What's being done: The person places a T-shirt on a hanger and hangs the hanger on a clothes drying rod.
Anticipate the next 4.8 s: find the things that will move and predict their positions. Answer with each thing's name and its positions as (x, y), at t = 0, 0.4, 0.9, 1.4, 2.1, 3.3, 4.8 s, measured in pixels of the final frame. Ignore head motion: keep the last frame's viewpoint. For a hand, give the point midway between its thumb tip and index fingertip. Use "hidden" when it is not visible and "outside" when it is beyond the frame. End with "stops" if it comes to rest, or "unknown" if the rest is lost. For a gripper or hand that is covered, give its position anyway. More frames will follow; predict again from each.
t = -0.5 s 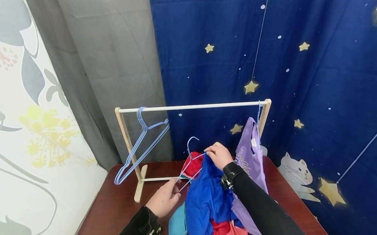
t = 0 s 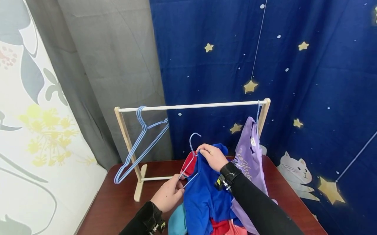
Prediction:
light blue wire hanger: (194, 160) (195, 160) (198, 160) (203, 159) (204, 159) (215, 154) (203, 164)
left hand: (187, 185) (191, 183) (194, 183) (186, 181) (193, 189) (178, 193) (197, 176)
right hand: (202, 151) (200, 151) (199, 153) (204, 151) (205, 151) (217, 146) (203, 155)

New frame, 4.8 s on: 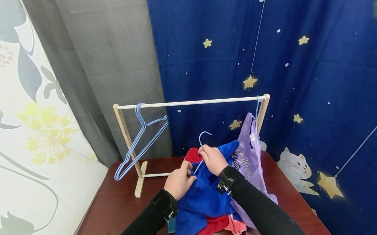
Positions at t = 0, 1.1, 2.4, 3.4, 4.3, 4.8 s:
blue T-shirt: (206, 193) (207, 189) (208, 190) (206, 191) (216, 179) (231, 175)
light blue wire hanger: (202, 161) (203, 155) (203, 157) (202, 154) (224, 136) (234, 126)
left hand: (196, 173) (191, 185) (187, 189) (189, 185) (214, 179) (233, 163)
right hand: (203, 152) (213, 146) (229, 140) (218, 144) (229, 123) (236, 115)

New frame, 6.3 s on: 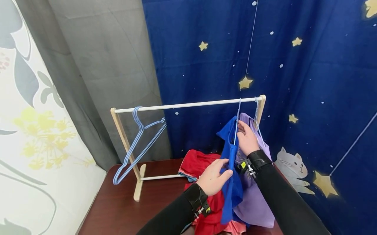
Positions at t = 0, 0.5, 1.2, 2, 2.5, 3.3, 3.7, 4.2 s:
blue T-shirt: (233, 176) (228, 159) stops
left hand: (233, 165) (210, 173) (182, 174) (147, 155) (132, 152) (144, 157) (149, 156) (148, 149)
right hand: (243, 126) (235, 125) (207, 153) (215, 160) (215, 161) (215, 165) (214, 167) (215, 169)

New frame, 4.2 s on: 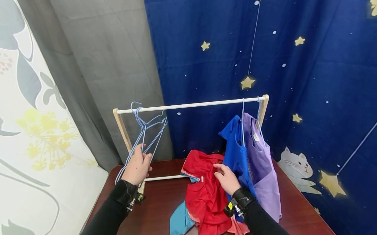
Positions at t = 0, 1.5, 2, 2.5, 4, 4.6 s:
light blue wire hanger: (146, 129) (181, 150) (184, 154) (183, 155) (194, 162) (196, 160)
left hand: (151, 150) (177, 175) (179, 178) (178, 179) (183, 189) (188, 185)
right hand: (218, 169) (199, 174) (197, 176) (210, 158) (223, 146) (216, 148)

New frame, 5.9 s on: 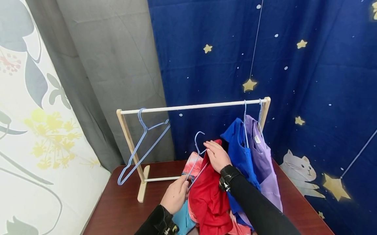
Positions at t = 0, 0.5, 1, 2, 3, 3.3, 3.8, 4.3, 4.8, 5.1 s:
light blue wire hanger: (199, 157) (199, 157) (200, 160) (205, 159) (212, 152) (212, 152) (210, 155) (208, 159) (204, 161) (204, 162)
left hand: (193, 182) (195, 178) (197, 176) (194, 183) (182, 190) (178, 188) (182, 183) (191, 175) (201, 171) (203, 173)
right hand: (209, 146) (205, 148) (202, 151) (208, 150) (216, 147) (216, 146) (214, 149) (212, 151) (207, 155) (207, 155)

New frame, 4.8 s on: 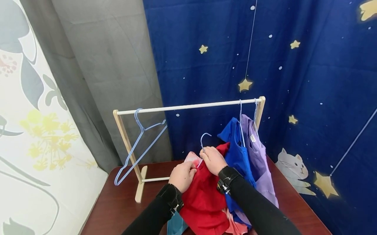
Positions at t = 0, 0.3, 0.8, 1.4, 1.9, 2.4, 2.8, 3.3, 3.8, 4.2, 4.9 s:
red T-shirt: (203, 196) (204, 197) (203, 195) (204, 193) (204, 192) (203, 189) (205, 189) (209, 186) (218, 180) (221, 182) (224, 183)
light blue wire hanger: (201, 161) (201, 161) (203, 160) (203, 156) (203, 159) (197, 154) (201, 153) (213, 144) (220, 128) (224, 128) (228, 128)
left hand: (198, 170) (199, 172) (193, 181) (190, 183) (189, 186) (187, 183) (192, 186) (201, 187) (219, 166) (229, 162) (234, 162)
right hand: (204, 155) (204, 154) (205, 153) (216, 149) (225, 145) (220, 145) (215, 144) (219, 131) (224, 119) (223, 127) (231, 136)

